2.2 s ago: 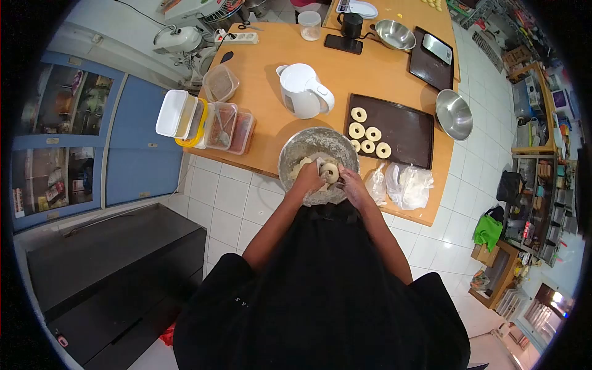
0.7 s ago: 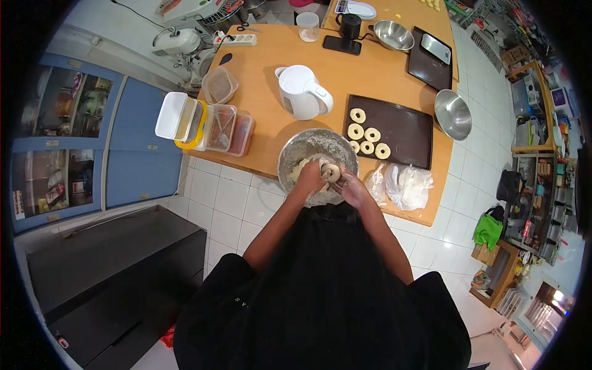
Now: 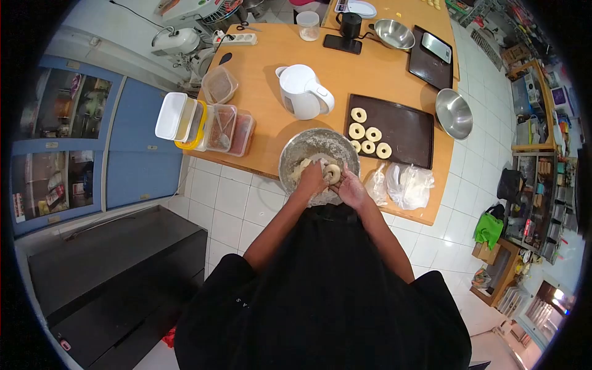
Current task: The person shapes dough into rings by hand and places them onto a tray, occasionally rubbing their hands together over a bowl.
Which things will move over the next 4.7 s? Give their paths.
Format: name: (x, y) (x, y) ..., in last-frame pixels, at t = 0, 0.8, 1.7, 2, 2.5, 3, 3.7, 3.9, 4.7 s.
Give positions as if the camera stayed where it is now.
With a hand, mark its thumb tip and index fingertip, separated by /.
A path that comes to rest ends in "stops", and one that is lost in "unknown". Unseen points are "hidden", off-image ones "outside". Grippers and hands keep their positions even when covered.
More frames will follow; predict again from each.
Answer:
right hand: (346, 164)/(331, 164) (345, 165)/(331, 166) (343, 165)/(328, 170) (341, 168)/(328, 174) (334, 173)/(328, 176) (338, 169)/(326, 172) (339, 169)/(328, 175) (342, 164)/(326, 172) (344, 165)/(328, 173)

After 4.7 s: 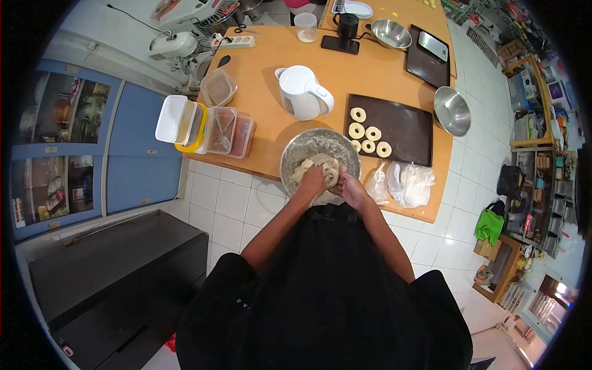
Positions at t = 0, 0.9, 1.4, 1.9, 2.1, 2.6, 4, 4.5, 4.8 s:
dough ring: (330, 177) (333, 181) (331, 182) (330, 176) (330, 170) (331, 168) (404, 149) (400, 154) (400, 154)
left hand: (328, 184)/(325, 169) (327, 180)/(329, 173) (326, 181)/(326, 175) (326, 177)/(325, 166) (328, 174)/(325, 163) (329, 166)/(328, 165) (403, 142)/(403, 145) (397, 153)/(395, 149) (392, 141)/(391, 136)
right hand: (346, 165)/(329, 173) (346, 167)/(329, 176) (344, 169)/(330, 177) (342, 165)/(330, 169) (343, 163)/(331, 165) (343, 163)/(332, 164) (414, 143)/(406, 146) (412, 149)/(408, 156) (410, 150)/(405, 157)

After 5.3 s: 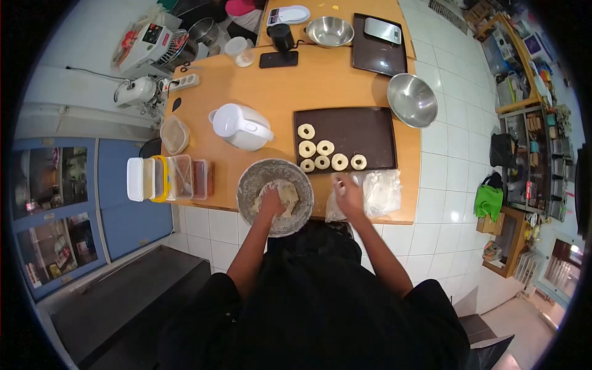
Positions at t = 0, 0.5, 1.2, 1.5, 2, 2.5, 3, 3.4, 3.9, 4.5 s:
left hand: (284, 199)/(276, 185) (281, 199)/(283, 193) (277, 209)/(280, 199) (286, 197)/(288, 194) (281, 200)/(282, 189) (277, 212)/(279, 205) (274, 211)/(274, 205) (277, 214)/(282, 204) (268, 214)/(271, 212) (271, 209)/(270, 204)
right hand: (335, 182)/(336, 177) (284, 209)/(284, 189) (289, 201)/(288, 188) (289, 201)/(292, 197) (287, 202)/(288, 194) (292, 199)/(295, 198) (288, 200)/(289, 193) stops

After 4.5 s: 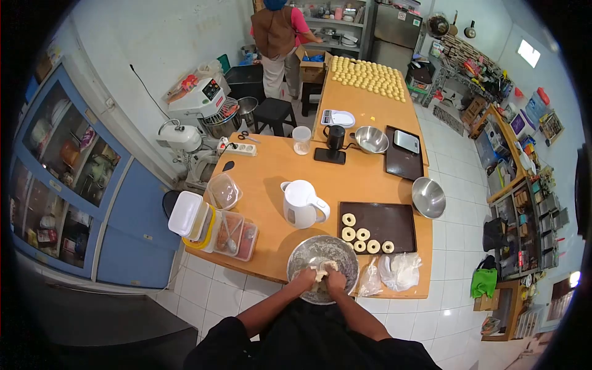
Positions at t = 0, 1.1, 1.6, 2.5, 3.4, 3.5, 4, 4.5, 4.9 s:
left hand: (314, 280)/(313, 276) (316, 286)/(313, 280) (315, 273)/(311, 265) (319, 276)/(314, 268) (309, 257)/(310, 267) (310, 261)/(307, 269) (314, 278)/(312, 268) (317, 281)/(317, 275) (312, 277)/(307, 271)

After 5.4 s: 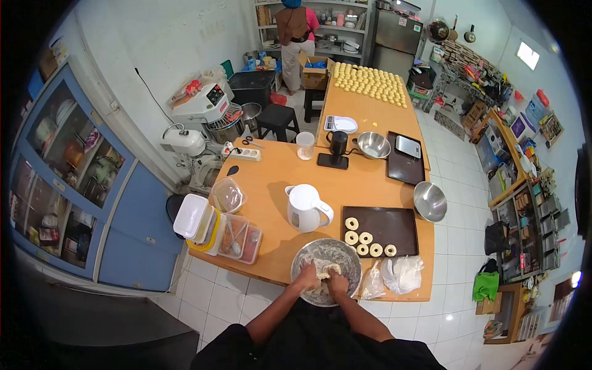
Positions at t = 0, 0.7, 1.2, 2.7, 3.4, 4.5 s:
small lump of dough: (331, 270) (331, 269) (330, 270) (325, 274) (317, 266) hidden
left hand: (317, 279)/(310, 258) (316, 278)/(309, 262) (318, 269)/(318, 265) (321, 269)/(322, 265) (309, 244)/(316, 241) (323, 234)/(317, 216)
right hand: (324, 279)/(329, 270) (324, 279)/(329, 271) (324, 279)/(329, 269) (318, 277)/(322, 264) (330, 261)/(311, 258) (328, 258)/(317, 251)

